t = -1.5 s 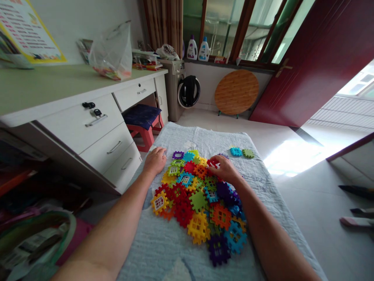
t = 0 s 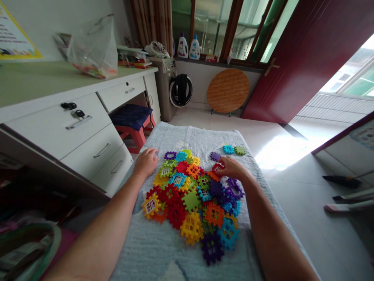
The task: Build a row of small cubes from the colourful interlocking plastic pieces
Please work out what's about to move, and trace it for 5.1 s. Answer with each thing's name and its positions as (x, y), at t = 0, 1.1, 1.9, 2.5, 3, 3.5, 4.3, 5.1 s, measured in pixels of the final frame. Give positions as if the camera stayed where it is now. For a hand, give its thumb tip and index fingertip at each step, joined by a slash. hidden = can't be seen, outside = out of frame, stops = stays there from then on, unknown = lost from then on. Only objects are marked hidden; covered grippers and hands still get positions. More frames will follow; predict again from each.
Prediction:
red block with white window: (218, 167) (216, 167) (214, 147) stops
right hand: (217, 172)/(219, 167) (214, 173)/(217, 168) (215, 152)/(213, 146) (214, 157)/(214, 153) (218, 150)/(217, 144) (216, 152)/(213, 144) (225, 154)/(223, 150) (218, 165)/(220, 157)

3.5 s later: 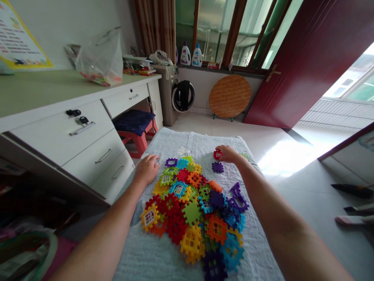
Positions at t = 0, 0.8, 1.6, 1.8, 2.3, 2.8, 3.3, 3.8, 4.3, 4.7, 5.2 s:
purple triangular piece: (236, 191) (236, 191) (236, 191) (236, 191) (236, 190) (236, 190) (237, 189) (237, 188) (238, 186) (241, 178) (237, 187)
right hand: (218, 159)/(215, 150) (227, 162)/(225, 157) (221, 173)/(222, 164) (225, 171)/(225, 165) (234, 192)/(239, 191) (239, 204)/(239, 195) (240, 203)/(242, 195) (238, 199)/(241, 192) (237, 198)/(241, 190) (235, 183)/(238, 175) (218, 173)/(222, 168)

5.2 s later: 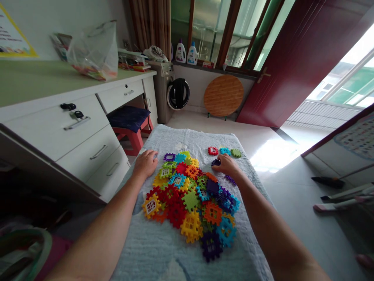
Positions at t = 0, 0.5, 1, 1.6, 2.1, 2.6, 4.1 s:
purple square block: (216, 163) (214, 157) (201, 150) stops
right hand: (213, 166)/(217, 162) (212, 162)/(214, 155) (200, 156)/(201, 149) (201, 154)/(200, 146) (201, 154)/(200, 147) (213, 149)/(213, 141) (207, 154)/(204, 143)

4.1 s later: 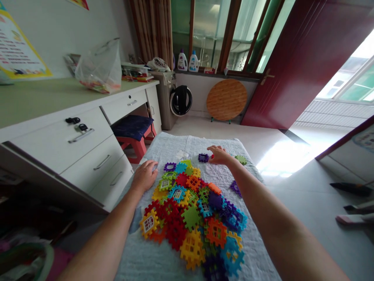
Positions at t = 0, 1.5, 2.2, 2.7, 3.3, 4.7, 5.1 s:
left hand: (156, 169)/(158, 164) (155, 168)/(151, 161) (158, 171)/(152, 164) stops
right hand: (209, 162)/(207, 150) (215, 161)/(211, 149) (213, 180)/(208, 175) (217, 186)/(211, 180) (214, 184)/(210, 180) (214, 179)/(209, 177) (215, 183)/(210, 180)

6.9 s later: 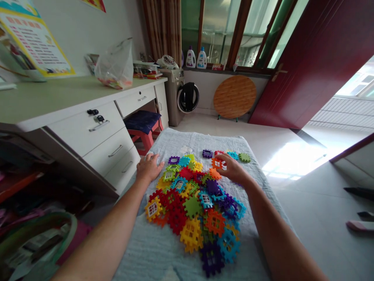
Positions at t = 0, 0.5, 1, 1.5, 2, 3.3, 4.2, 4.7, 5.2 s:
orange square block: (219, 163) (215, 172) (215, 170) (215, 169) (203, 146) (193, 150) stops
right hand: (217, 170)/(212, 159) (218, 179)/(211, 168) (217, 177)/(210, 166) (216, 176)/(210, 165) (203, 153)/(202, 142) (195, 155)/(191, 146) (191, 163)/(188, 162) (205, 170)/(200, 166) (207, 172)/(204, 170)

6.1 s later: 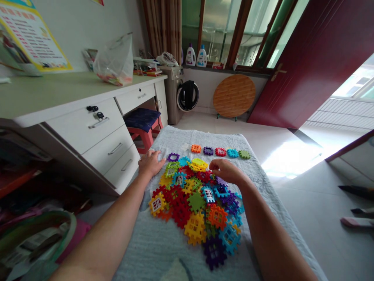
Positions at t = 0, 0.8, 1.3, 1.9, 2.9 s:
red flat plastic piece: (206, 177) (203, 173) hidden hidden (216, 165)
right hand: (216, 172)/(211, 172) (206, 181)/(200, 169) (212, 174)/(207, 170) (209, 168)/(208, 162) (216, 170)/(216, 158)

